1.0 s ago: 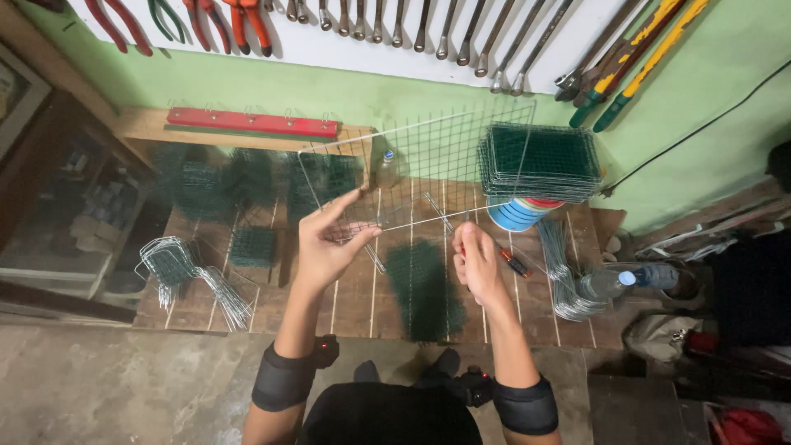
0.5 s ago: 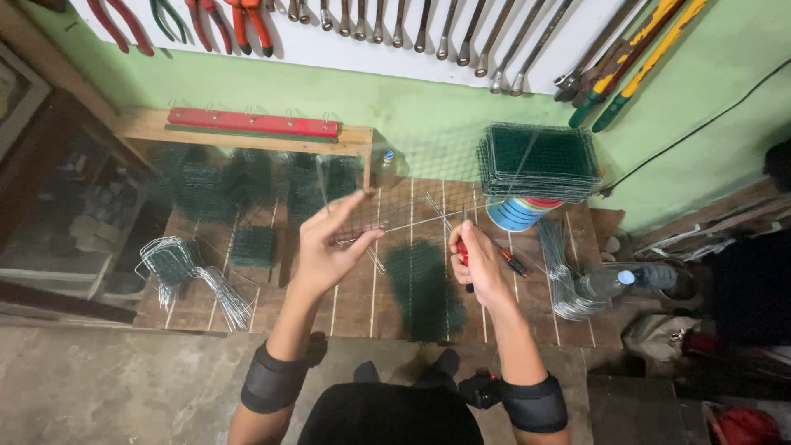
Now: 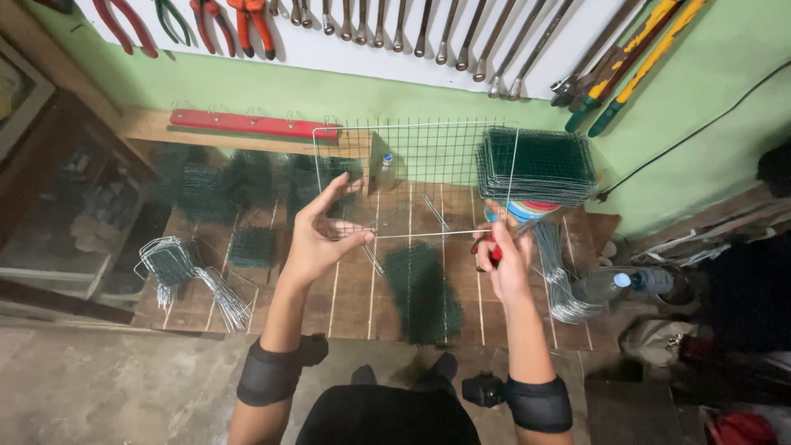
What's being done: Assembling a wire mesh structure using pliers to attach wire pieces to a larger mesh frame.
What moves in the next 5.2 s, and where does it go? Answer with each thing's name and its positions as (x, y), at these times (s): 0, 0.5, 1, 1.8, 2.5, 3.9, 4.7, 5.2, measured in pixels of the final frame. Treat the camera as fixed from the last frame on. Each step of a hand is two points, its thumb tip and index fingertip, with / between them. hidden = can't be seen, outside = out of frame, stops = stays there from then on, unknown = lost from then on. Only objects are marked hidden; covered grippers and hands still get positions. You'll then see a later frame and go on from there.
wire mesh panel with metal frame: (414, 178) (421, 155) (418, 167) (389, 160) (405, 169) (392, 170) (400, 169) (417, 177)
red-handled pliers: (497, 247) (484, 243) (485, 247) (450, 254) (463, 243) (447, 242) (461, 236) (463, 227)
left hand: (368, 233)/(343, 171) (374, 207)/(352, 181) (416, 221)/(413, 197) (406, 215)/(387, 185) (405, 224)/(374, 180) (409, 226)/(375, 187) (404, 219)/(371, 176) (409, 225)/(386, 180)
right hand: (506, 223)/(493, 204) (490, 221)/(479, 218) (486, 227)/(477, 224) (463, 243)/(440, 246) (443, 236)/(453, 220) (437, 233)/(431, 230) (443, 231)/(460, 217) (438, 242)/(452, 218)

